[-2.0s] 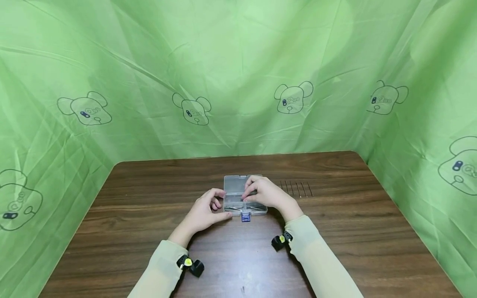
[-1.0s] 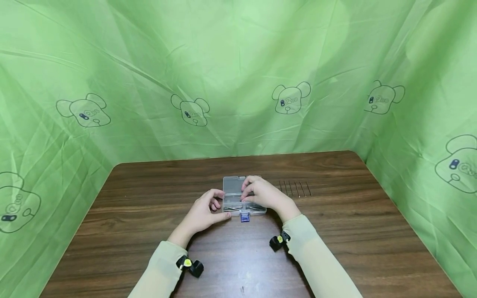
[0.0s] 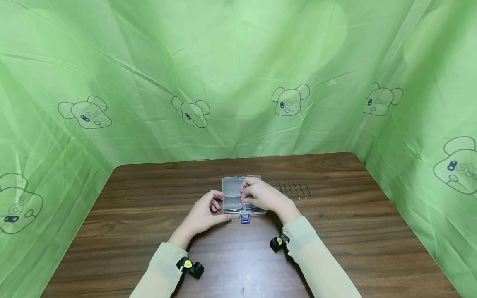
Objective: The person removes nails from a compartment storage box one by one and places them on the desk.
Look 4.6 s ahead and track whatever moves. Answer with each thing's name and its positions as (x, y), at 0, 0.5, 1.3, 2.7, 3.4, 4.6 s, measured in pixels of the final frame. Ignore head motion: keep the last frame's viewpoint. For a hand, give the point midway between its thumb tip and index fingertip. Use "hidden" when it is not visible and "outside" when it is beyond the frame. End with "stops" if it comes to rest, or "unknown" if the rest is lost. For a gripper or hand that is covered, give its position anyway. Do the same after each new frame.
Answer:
thin metal nail: (241, 201) (239, 197) (265, 178) (315, 188) (315, 190) hidden
right hand: (242, 203) (242, 198) (269, 181) (316, 190) (315, 190) (273, 186)

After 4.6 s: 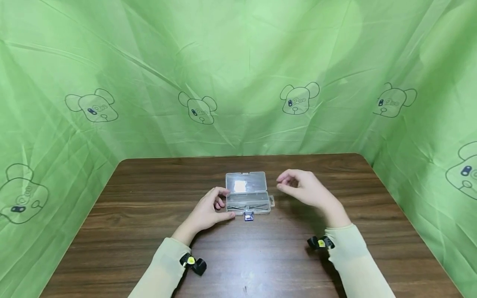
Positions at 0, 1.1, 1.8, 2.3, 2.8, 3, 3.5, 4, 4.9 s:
thin metal nail: hidden hidden hidden hidden hidden (238, 207) (241, 202) (247, 194) (299, 173)
right hand: (278, 186) (238, 204) (234, 210) (234, 211) (234, 210) (234, 209) (237, 203) (245, 192) (296, 170)

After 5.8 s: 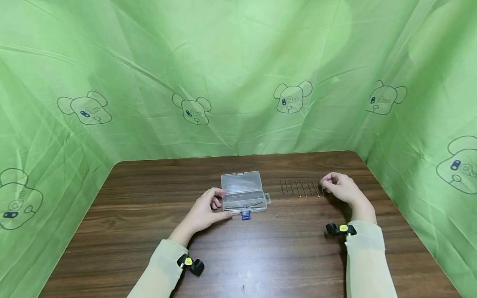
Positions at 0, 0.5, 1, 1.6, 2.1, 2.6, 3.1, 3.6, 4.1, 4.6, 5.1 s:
right hand: (323, 183) (321, 186) (321, 185) (313, 173) (269, 183) (237, 195) (230, 207) stops

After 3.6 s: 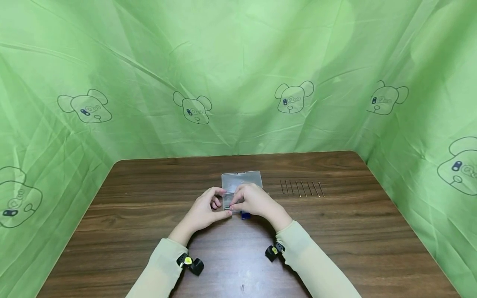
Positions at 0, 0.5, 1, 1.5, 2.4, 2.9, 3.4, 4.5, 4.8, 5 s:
thin metal nail: hidden hidden hidden hidden (234, 206) (234, 199) (257, 176) (330, 182) (328, 188) (329, 189)
right hand: (229, 209) (227, 210) (229, 210) (229, 209) (230, 211) (230, 200) (254, 178) (329, 177) (327, 185) (328, 186)

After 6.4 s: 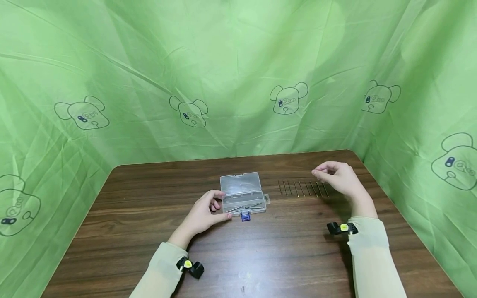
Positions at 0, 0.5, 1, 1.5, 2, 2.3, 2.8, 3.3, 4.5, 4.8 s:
right hand: (315, 173) (278, 177) (242, 194) (232, 208) (228, 211) stops

